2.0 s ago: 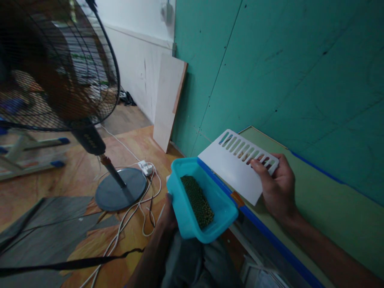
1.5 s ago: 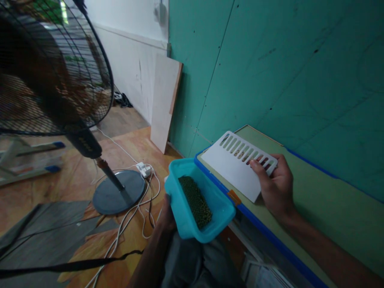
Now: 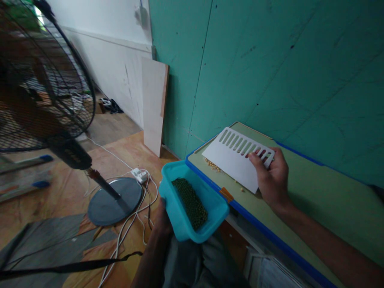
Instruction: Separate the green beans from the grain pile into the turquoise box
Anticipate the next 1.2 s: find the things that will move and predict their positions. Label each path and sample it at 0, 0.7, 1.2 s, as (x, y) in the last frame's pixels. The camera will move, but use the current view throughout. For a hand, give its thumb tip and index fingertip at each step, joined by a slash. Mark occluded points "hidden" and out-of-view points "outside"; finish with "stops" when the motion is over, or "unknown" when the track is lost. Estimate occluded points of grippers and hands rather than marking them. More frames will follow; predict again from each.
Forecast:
pile of mixed grains: (213, 166) (206, 169) (207, 170)

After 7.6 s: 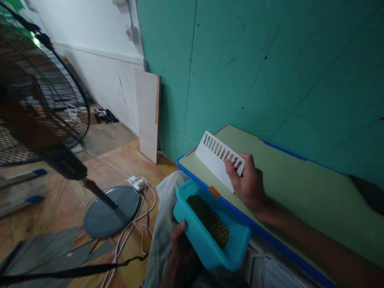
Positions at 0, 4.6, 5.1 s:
white slotted plastic scraper: (220, 160) (244, 151) (239, 157)
right hand: (226, 162)/(231, 160) (253, 153)/(249, 154) (247, 160)/(243, 159)

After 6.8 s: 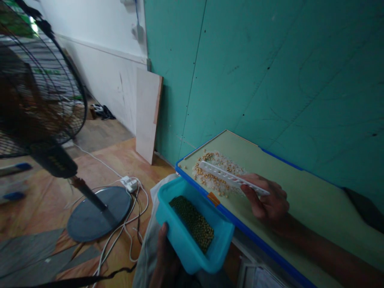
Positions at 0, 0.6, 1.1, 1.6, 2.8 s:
turquoise plastic box: (194, 224) (183, 214) (182, 200) (180, 195) (189, 223)
white slotted plastic scraper: (232, 179) (230, 175) (199, 155) (191, 157) (252, 181)
pile of mixed grains: (218, 174) (216, 177) (199, 179) hidden (207, 170)
left hand: (170, 222)/(182, 214) (157, 204)/(153, 199) (154, 196)/(163, 188) (153, 189)/(165, 182) (163, 217)/(162, 213)
right hand: (243, 185)/(237, 184) (240, 180)/(235, 178) (206, 155)/(203, 157) (197, 158)/(194, 161) (264, 187)/(264, 184)

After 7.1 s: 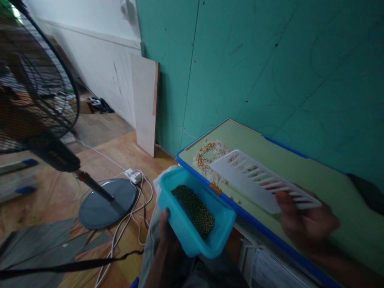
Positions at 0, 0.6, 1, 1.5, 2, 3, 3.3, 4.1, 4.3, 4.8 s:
turquoise plastic box: (196, 212) (202, 216) (205, 217) (205, 217) (204, 216) (203, 215) (202, 216) (199, 215) stops
white slotted plastic scraper: (258, 180) (306, 216) (272, 198) (230, 175) (222, 161) (245, 153) (257, 154) (262, 132) (255, 132) (235, 134)
pile of mixed grains: (211, 160) (211, 160) (211, 160) (211, 160) (210, 154) (209, 144) (238, 163) stops
left hand: (167, 209)/(175, 205) (178, 212)/(181, 213) (179, 218)/(184, 211) (179, 216)/(183, 208) (178, 215)/(184, 207) (176, 213)/(184, 204) (176, 213)/(182, 202) (174, 210)/(179, 204) (172, 208)/(178, 204) (173, 209)/(184, 199)
right hand: (271, 191)/(272, 193) (328, 223)/(329, 221) unknown

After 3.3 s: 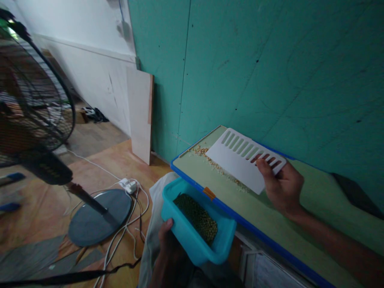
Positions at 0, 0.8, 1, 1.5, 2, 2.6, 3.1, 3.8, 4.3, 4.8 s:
turquoise plastic box: (198, 222) (195, 221) (193, 221) (192, 220) (192, 220) (190, 218) (176, 205) (172, 195) (174, 192) (175, 192)
white slotted plastic scraper: (244, 158) (249, 138) (243, 138) (225, 140) (221, 144) (216, 148) (210, 150) (203, 156) (201, 159) (201, 159)
pile of mixed grains: (218, 169) (218, 169) (218, 169) (218, 169) (227, 167) (226, 168) (220, 169) (205, 169) (176, 162) (175, 161)
left hand: (171, 220)/(177, 209) (169, 218)/(175, 212) (168, 216)/(174, 212) (168, 216)/(180, 206) (166, 215)/(176, 208) (164, 214)/(173, 208) (151, 198)/(153, 195) (146, 188)/(151, 181) (148, 185)/(154, 178) (149, 184)/(155, 178)
right hand: (256, 162)/(255, 162) (257, 138)/(258, 143) (249, 134)/(251, 141) (231, 141)/(231, 145) (228, 142)/(227, 144) (223, 146)/(221, 148) (216, 149)/(221, 157) (210, 157)/(213, 164) (209, 159)/(206, 164) (208, 160)/(206, 165)

